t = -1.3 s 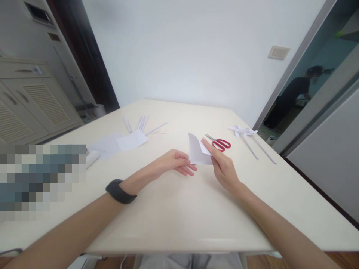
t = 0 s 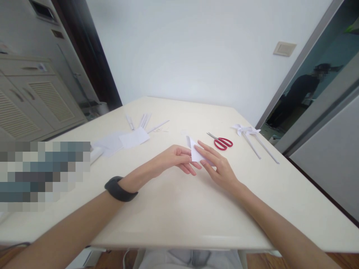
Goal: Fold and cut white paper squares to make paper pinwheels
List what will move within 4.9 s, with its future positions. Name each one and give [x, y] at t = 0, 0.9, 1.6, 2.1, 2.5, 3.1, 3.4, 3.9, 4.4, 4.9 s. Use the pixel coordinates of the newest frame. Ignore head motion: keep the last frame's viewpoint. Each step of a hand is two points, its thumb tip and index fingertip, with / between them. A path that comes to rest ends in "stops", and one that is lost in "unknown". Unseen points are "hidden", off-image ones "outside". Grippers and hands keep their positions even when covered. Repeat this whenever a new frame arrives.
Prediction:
white paper sheet: [195, 151] [200, 158] [202, 158] [199, 155] [197, 158] [197, 163] [197, 162] [198, 162] [194, 154] [190, 148]
red-handled scissors: [220, 141] [220, 141] [220, 141] [220, 141] [220, 141] [221, 144] [221, 147] [226, 153] [221, 146] [214, 157]
left hand: [195, 160]/[203, 163] [194, 159]/[191, 164] [198, 156]/[198, 155] [195, 149]/[193, 154] [195, 148]/[193, 154] [194, 151]/[192, 157] [193, 152]/[191, 156] [192, 151]/[190, 155] [187, 144]/[185, 148] [183, 139]/[181, 143]
right hand: [203, 161]/[195, 147] [202, 158]/[203, 149] [201, 159]/[197, 156] [204, 156]/[202, 154] [221, 147]/[221, 142] [224, 149]/[226, 145] [225, 151]/[228, 148] [228, 155]/[230, 152] [220, 150]/[221, 154] [206, 163]/[215, 159]

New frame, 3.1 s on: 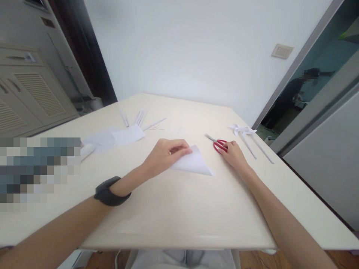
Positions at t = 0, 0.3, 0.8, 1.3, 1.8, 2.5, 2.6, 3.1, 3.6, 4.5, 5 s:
white paper sheet: [194, 162] [193, 161] [194, 161] [191, 153] [187, 146] [185, 148] [185, 148] [186, 148] [186, 149] [191, 152] [196, 162]
red-handled scissors: [218, 143] [218, 147] [223, 153] [218, 145] [211, 156] [211, 157] [211, 157] [213, 158] [212, 159] [220, 151] [217, 163]
left hand: [191, 149]/[188, 156] [190, 150]/[188, 155] [188, 150]/[187, 154] [183, 142]/[181, 147] [179, 138]/[177, 141] [178, 138]/[176, 142] [178, 138]/[176, 142] [179, 139]/[178, 144] [179, 139]/[177, 144] [182, 142]/[181, 147] [190, 154]/[191, 155]
right hand: [221, 149]/[223, 144] [222, 151]/[224, 148] [225, 155]/[227, 152] [217, 150]/[217, 153] [202, 162]/[212, 159] [205, 164]/[218, 161] [204, 164]/[218, 162] [205, 164]/[218, 162] [205, 163]/[219, 162] [219, 154]/[222, 154] [215, 162]/[213, 161]

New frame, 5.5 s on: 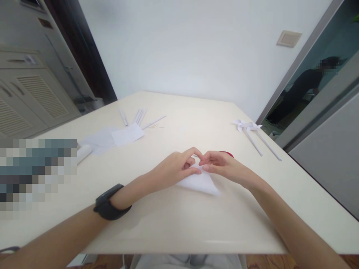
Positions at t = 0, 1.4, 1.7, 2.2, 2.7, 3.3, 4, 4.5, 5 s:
white paper sheet: [199, 182] [200, 179] [199, 182] [199, 182] [202, 179] [203, 176] [201, 165] [187, 171] [191, 156]
left hand: [201, 169]/[202, 164] [200, 166]/[194, 177] [201, 168]/[190, 179] [201, 169]/[192, 181] [202, 171]/[193, 180] [201, 174]/[189, 177] [196, 159]/[184, 163] [197, 155]/[185, 158] [199, 167]/[198, 165]
right hand: [202, 167]/[202, 169] [203, 166]/[208, 170] [202, 167]/[206, 172] [202, 167]/[206, 173] [203, 165]/[208, 171] [205, 163]/[209, 170] [210, 156]/[214, 164] [198, 182]/[209, 186] [198, 172]/[202, 178]

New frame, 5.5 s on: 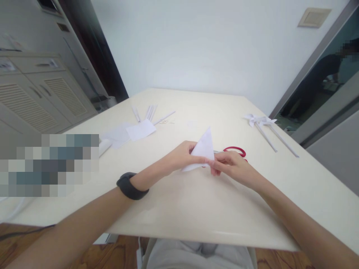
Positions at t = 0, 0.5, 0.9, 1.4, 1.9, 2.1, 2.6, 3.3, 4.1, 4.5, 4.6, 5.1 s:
white paper sheet: [203, 150] [207, 146] [205, 150] [201, 159] [201, 154] [202, 152] [207, 168] [206, 168] [204, 190] [206, 184] stops
left hand: [213, 161]/[211, 160] [201, 150]/[199, 149] [200, 153]/[198, 152] [206, 160]/[208, 157] [204, 154]/[202, 152] [203, 151]/[201, 149] [210, 164]/[206, 161] [208, 162]/[201, 163] [210, 182]/[205, 181] [211, 174]/[207, 177] stops
right hand: [209, 164]/[214, 176] [213, 156]/[219, 171] [213, 162]/[218, 176] [208, 171]/[217, 184] [210, 165]/[218, 178] [210, 163]/[216, 176] [210, 158]/[211, 167] [215, 152]/[219, 163] [207, 176]/[218, 183] [209, 171]/[221, 179] stops

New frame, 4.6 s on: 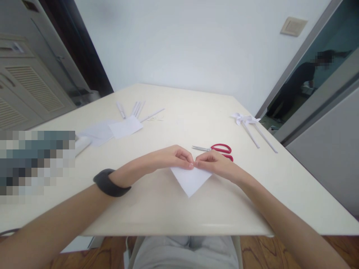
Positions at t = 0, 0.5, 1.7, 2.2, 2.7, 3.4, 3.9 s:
white paper sheet: [191, 179] [191, 180] [187, 179] [185, 181] [183, 182] [187, 185] [194, 191]
left hand: [196, 169]/[191, 172] [197, 168]/[190, 171] [189, 167]/[185, 171] [185, 170]/[181, 172] [191, 172]/[187, 174] [191, 177]/[182, 177] [195, 181]/[175, 182]
right hand: [194, 166]/[205, 174] [193, 167]/[205, 173] [192, 168]/[211, 171] [194, 167]/[212, 170] [195, 169]/[211, 174] [197, 158]/[214, 170] [197, 154]/[211, 169]

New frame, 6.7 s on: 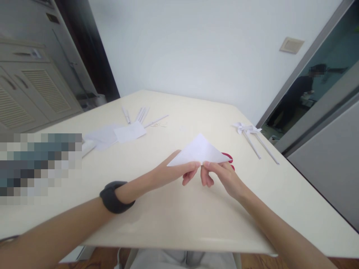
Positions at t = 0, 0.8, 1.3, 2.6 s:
white paper sheet: [200, 152] [211, 137] [195, 144] [213, 145]
right hand: [205, 160]/[207, 184] [229, 144]/[230, 167] [211, 154]/[212, 178] [213, 152]/[220, 174]

